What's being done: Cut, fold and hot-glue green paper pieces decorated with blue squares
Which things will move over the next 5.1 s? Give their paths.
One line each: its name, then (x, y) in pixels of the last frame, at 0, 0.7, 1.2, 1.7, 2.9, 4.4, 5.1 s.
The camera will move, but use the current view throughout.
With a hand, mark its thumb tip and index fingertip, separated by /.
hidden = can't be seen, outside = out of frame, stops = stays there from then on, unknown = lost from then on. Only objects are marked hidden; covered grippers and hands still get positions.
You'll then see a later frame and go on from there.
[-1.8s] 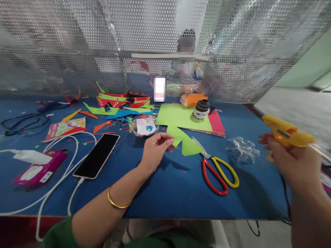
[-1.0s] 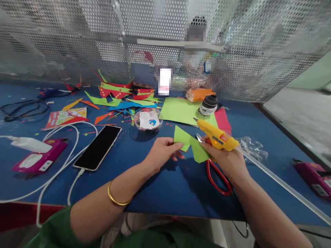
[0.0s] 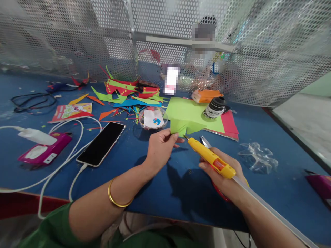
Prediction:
right hand: (197, 161)/(204, 164) (196, 160)/(208, 166) (196, 161)/(209, 167) (196, 161)/(209, 167) (196, 161)/(209, 166) (197, 160)/(212, 168) (196, 161)/(212, 168)

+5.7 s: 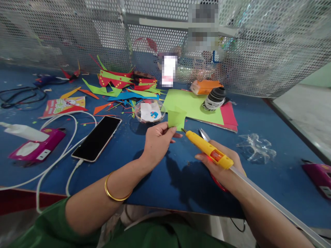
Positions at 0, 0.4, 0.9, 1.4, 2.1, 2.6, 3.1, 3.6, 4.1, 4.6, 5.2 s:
yellow hot glue gun: (209, 150) (209, 150) (209, 150) (209, 150) (227, 138) (275, 123) (261, 138) (272, 144) stops
notched green paper piece: (177, 119) (176, 119) (176, 119) (177, 119) (181, 122) (182, 119) (190, 126) (195, 133) (195, 136) (196, 140) (199, 149)
left hand: (179, 127)/(182, 125) (178, 127)/(182, 124) (178, 126)/(182, 124) (179, 127)/(182, 126) (181, 129)/(182, 130) (181, 128)/(180, 126) (183, 131)/(187, 132) (189, 133)/(190, 140) (190, 134)/(190, 144) (192, 139)/(189, 141) (193, 143)/(189, 148)
right hand: (195, 153)/(207, 159) (195, 153)/(210, 160) (195, 153)/(210, 160) (196, 152)/(208, 160) (210, 140)/(209, 145) (254, 126)/(263, 135) (262, 144)/(268, 145) (202, 141)/(204, 120) (196, 141)/(196, 133) (193, 141)/(193, 133) (190, 138)/(193, 137)

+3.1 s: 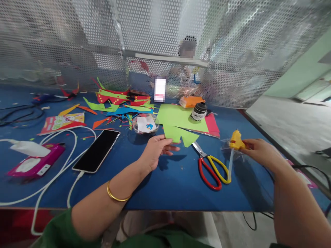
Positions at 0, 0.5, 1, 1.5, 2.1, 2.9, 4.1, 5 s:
yellow hot glue gun: (237, 141) (243, 145) stops
notched green paper piece: (179, 134) (184, 139) (184, 142) (186, 145) (188, 153) (184, 159) (182, 155) (180, 161)
left hand: (174, 139)/(178, 139) (179, 140)/(180, 145) (180, 140)/(181, 149) (182, 145)/(180, 147) (183, 148)/(180, 153) (179, 145)/(176, 153) (184, 151)/(178, 157) (184, 155)/(180, 161)
right hand: (238, 146)/(242, 146) (189, 146)/(190, 129) (185, 146)/(185, 140) (183, 146)/(182, 140) (181, 144)/(183, 143) (179, 144)/(180, 145) (182, 144)/(185, 141) (180, 150)/(183, 147)

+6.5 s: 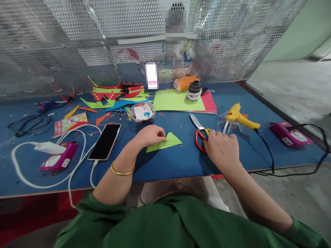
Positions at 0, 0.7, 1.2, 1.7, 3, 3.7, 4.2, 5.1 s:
notched green paper piece: (167, 142) (164, 143) (164, 146) (166, 147) stops
left hand: (165, 139)/(162, 140) (157, 152)/(160, 145) (159, 152)/(161, 150) (160, 152)/(163, 153) (162, 151)/(162, 153) (162, 151)/(163, 154) (163, 150)/(164, 153) (174, 162)/(171, 152)
right hand: (207, 140)/(210, 140) (174, 146)/(169, 142) (173, 149)/(169, 146) (176, 149)/(172, 150) (171, 150)/(171, 152) (174, 150)/(174, 151) (175, 150)/(176, 151) (178, 149)/(178, 151)

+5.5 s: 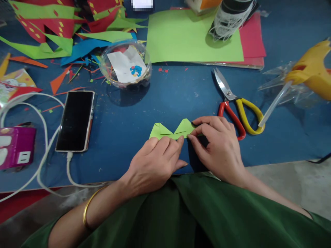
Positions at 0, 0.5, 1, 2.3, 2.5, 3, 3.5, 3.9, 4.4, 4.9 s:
left hand: (187, 160)/(183, 138) (187, 159)/(184, 138) (187, 160)/(183, 138) (153, 138)/(153, 144) (148, 138)/(148, 143) (148, 150)/(155, 142) (147, 160)/(153, 144) (168, 161)/(166, 142) (175, 162)/(170, 141) (152, 160)/(154, 145)
right hand: (194, 134)/(193, 138) (212, 132)/(206, 131) (198, 153)/(194, 137) (170, 167)/(165, 141) (169, 167)/(163, 141) (166, 167)/(160, 141) (174, 163)/(170, 140) (181, 160)/(182, 138) (182, 160)/(180, 139) (202, 148)/(198, 135)

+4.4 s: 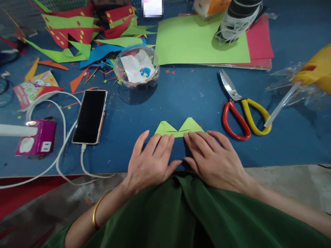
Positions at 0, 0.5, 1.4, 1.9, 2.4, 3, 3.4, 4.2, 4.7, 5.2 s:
left hand: (179, 157)/(175, 137) (157, 155)/(159, 140) (169, 141)/(173, 139) (171, 136)/(171, 138) (169, 135)/(167, 141) (171, 135)/(171, 139) (172, 135)/(171, 139) (171, 132)/(166, 139) (179, 147)/(184, 139) (188, 155)/(180, 136)
right hand: (185, 155)/(185, 136) (205, 145)/(202, 133) (186, 136)/(188, 139) (184, 132)/(183, 134) (184, 132)/(184, 135) (183, 133)/(183, 136) (184, 132)/(183, 136) (184, 131)/(186, 135) (183, 131)/(186, 134) (193, 130)/(195, 133)

